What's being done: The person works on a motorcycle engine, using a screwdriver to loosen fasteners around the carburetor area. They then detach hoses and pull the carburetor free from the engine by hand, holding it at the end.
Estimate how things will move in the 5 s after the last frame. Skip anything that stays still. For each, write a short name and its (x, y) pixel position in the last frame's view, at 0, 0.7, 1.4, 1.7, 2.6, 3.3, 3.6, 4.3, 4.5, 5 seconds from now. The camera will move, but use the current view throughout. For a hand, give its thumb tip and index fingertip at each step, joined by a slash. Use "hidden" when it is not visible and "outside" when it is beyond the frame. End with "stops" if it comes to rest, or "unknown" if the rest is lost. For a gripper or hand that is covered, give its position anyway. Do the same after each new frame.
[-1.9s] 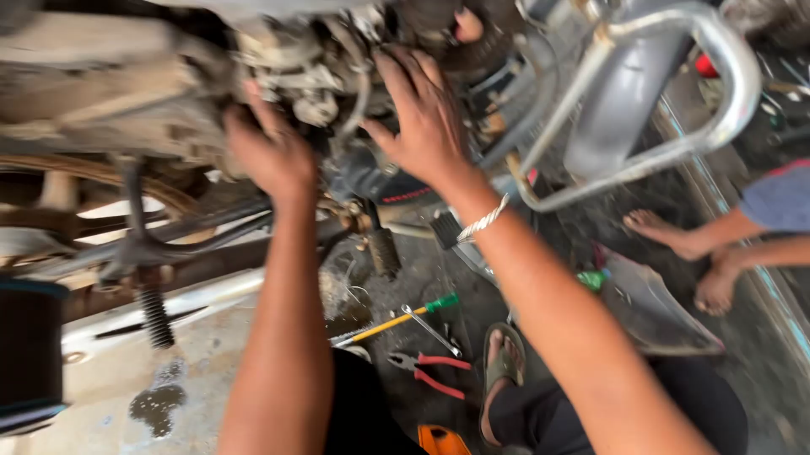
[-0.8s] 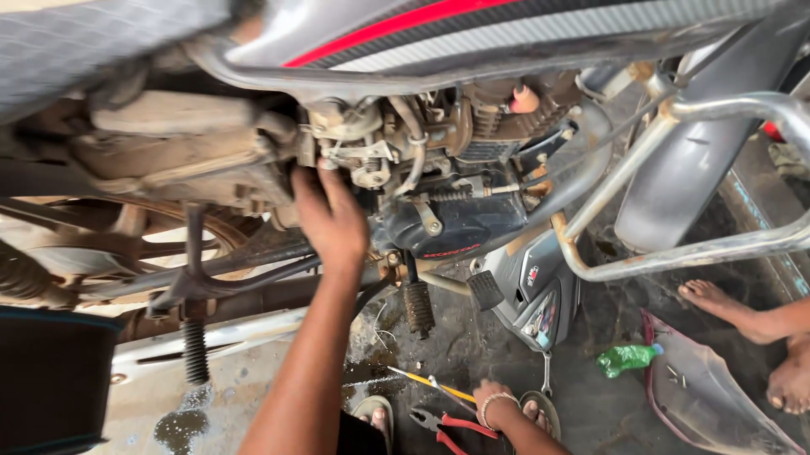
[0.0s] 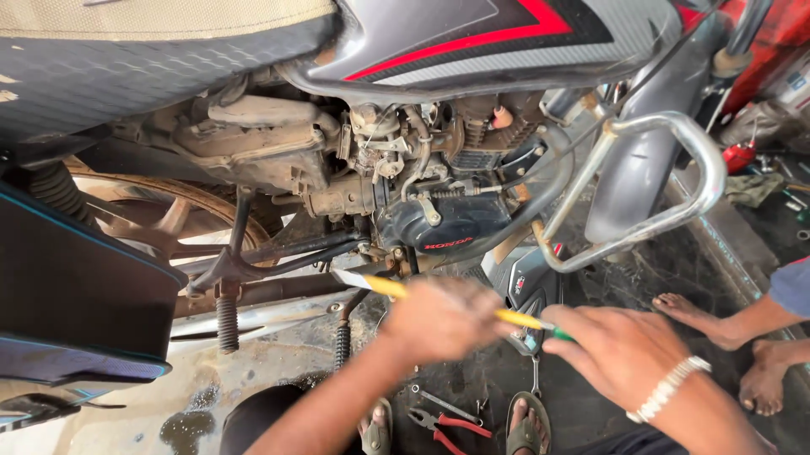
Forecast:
yellow screwdriver with green handle: (462, 307) (376, 279) (414, 272) (454, 267) (525, 221) (509, 214) (503, 219) (502, 214) (503, 215) (511, 207)
left hand: (514, 331)/(477, 308) (256, 227)/(332, 276) (308, 211)/(370, 265) (358, 197)/(401, 245) (421, 175)/(420, 166) (446, 147)/(442, 126) (442, 145)/(442, 135) (438, 141)/(449, 136) (442, 141)/(449, 137) (445, 135)/(454, 144)
right hand: (556, 354)/(549, 325) (481, 369)/(479, 338) (495, 367)/(472, 353) (495, 340)/(480, 325) (547, 288)/(555, 266) (529, 275)/(531, 259) (533, 273)/(517, 273) (528, 264)/(511, 263) (535, 269)/(517, 267) (545, 253)/(527, 252)

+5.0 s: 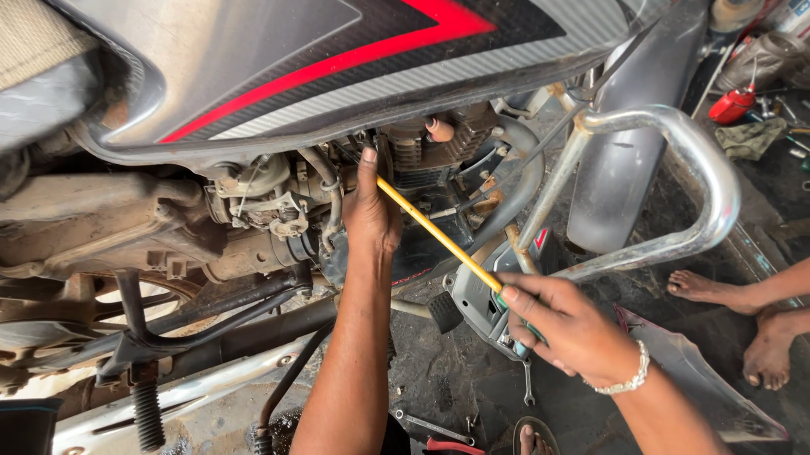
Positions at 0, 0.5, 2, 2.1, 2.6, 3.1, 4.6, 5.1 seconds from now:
yellow screwdriver with green handle: (457, 252) (445, 257) (331, 358) (339, 348) (293, 360) (358, 307) (305, 356) (335, 335)
left hand: (367, 154)/(387, 155) (365, 158)/(380, 150) (350, 155)/(353, 135) (354, 154)/(358, 132) (352, 154)/(366, 132) (352, 155)/(365, 136) (369, 158)/(379, 138) (383, 160)/(386, 140)
right hand: (509, 294)/(491, 286) (477, 299)/(459, 283) (346, 409)/(339, 433) (356, 392)/(356, 418) (298, 423)/outside (389, 344)/(409, 387) (311, 395)/(336, 427) (345, 384)/(373, 416)

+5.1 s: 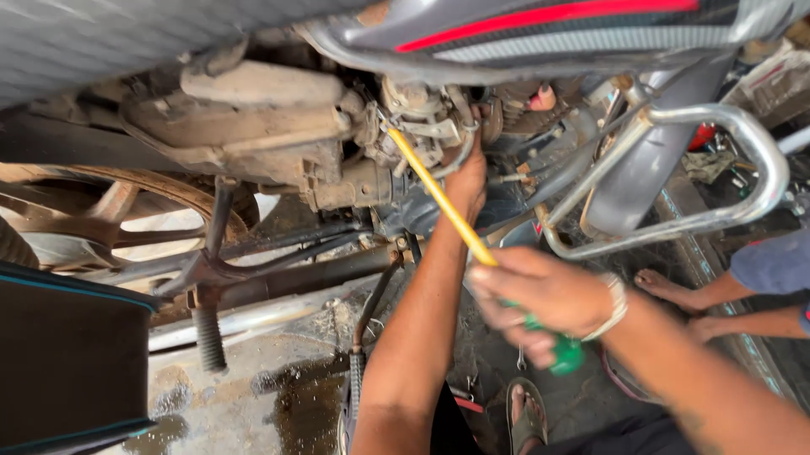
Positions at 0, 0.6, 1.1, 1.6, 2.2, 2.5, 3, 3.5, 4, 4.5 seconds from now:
yellow screwdriver with green handle: (468, 235) (435, 242) (480, 280) (466, 271) (450, 245) (447, 238) (408, 263) (416, 262) (388, 269) (405, 269)
left hand: (476, 114)/(472, 100) (480, 125)/(472, 120) (446, 182)/(444, 177) (377, 180)/(330, 149) (397, 172)/(341, 142) (357, 170)/(323, 144) (392, 173)/(331, 145) (376, 174)/(356, 147) (358, 168)/(341, 139) (354, 164)/(340, 140)
right hand: (478, 274)/(496, 303) (449, 269)/(432, 283) (522, 319)/(510, 329) (484, 300)/(461, 291) (471, 272)/(456, 246) (471, 268)/(460, 245) (420, 302)/(402, 291) (427, 300)/(412, 275) (393, 319)/(380, 296) (419, 297)/(394, 279)

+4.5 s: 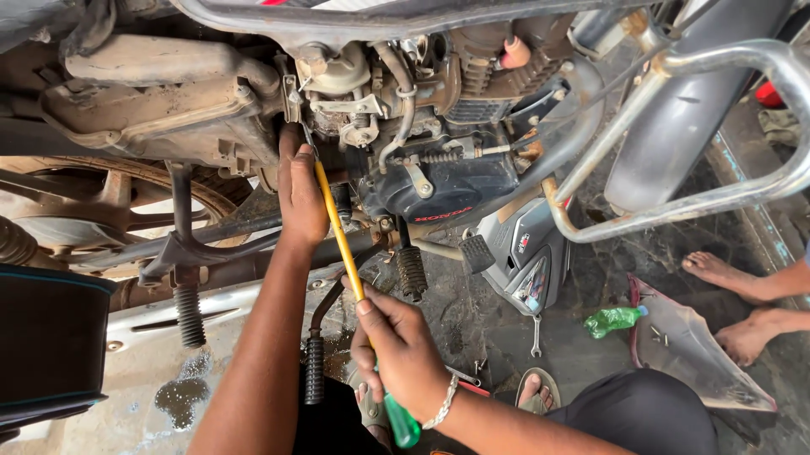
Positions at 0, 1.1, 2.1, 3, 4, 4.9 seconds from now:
yellow screwdriver with green handle: (351, 272) (353, 261) (355, 250) (361, 238) (385, 226) (271, 266)
left hand: (300, 149)/(294, 121) (303, 153)/(295, 123) (307, 152)/(293, 120) (308, 151)/(289, 119) (308, 159)/(289, 124) (287, 162)/(320, 127)
right hand: (360, 306)/(343, 282) (363, 301)/(348, 278) (370, 293)/(359, 270) (381, 281)/(373, 258) (408, 259)/(399, 238) (263, 300)/(242, 283)

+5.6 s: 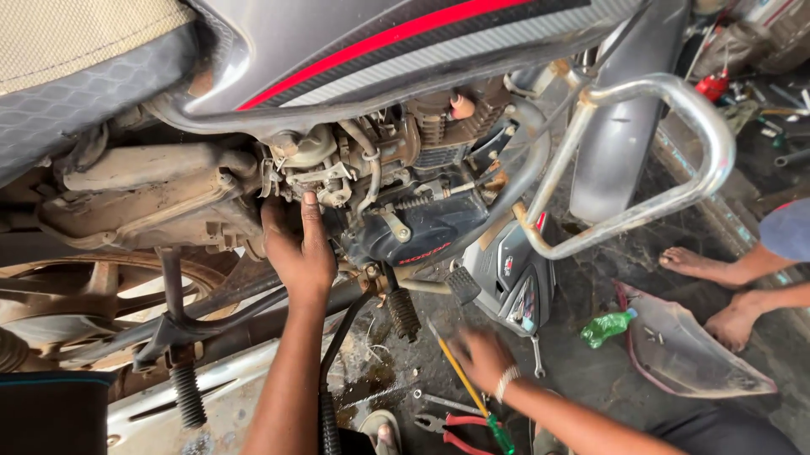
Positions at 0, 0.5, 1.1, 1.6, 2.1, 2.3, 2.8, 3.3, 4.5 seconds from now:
metal carburetor: (313, 162) (317, 167) (324, 167) (332, 173) (335, 175) (331, 161) (328, 160) (326, 158) (344, 159)
left hand: (309, 195)/(289, 182) (275, 192)/(284, 209) (275, 189)/(285, 198) (278, 187)/(288, 195) (282, 189)/(291, 197) (299, 185)/(277, 180) (312, 184)/(299, 180) (286, 181)/(301, 187) (309, 213)/(277, 187)
right hand: (450, 342)/(461, 339) (376, 164)/(373, 124) (377, 187)/(391, 169) (382, 211)/(389, 182) (383, 214)/(390, 183) (399, 184)/(403, 150) (371, 183)/(374, 136) (336, 206)/(358, 111) (377, 189)/(375, 139)

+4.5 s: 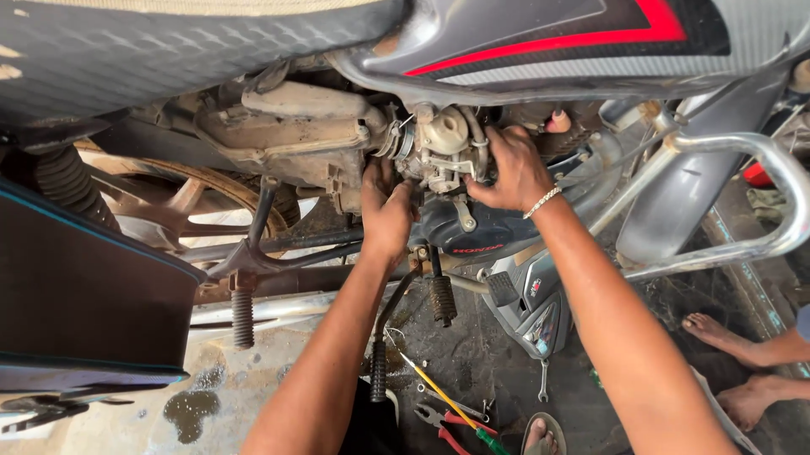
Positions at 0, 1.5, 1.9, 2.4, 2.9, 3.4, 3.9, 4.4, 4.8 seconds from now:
metal carburetor: (444, 145) (450, 144) (450, 149) (459, 157) (457, 155) (455, 152) (459, 148) (461, 156) (465, 159)
left hand: (405, 185)/(378, 155) (430, 199)/(400, 157) (436, 200)/(401, 154) (447, 179)/(395, 160) (465, 190)/(422, 153) (461, 187)/(415, 155) (463, 187)/(409, 154) (398, 159)/(405, 160) (417, 127)/(400, 153)
right hand: (468, 179)/(480, 133) (487, 170)/(488, 134) (475, 172)/(480, 147) (482, 187)/(492, 166) (481, 184)/(487, 164) (479, 203)/(501, 163) (455, 181)/(472, 126) (457, 193)/(471, 137) (461, 194)/(476, 142)

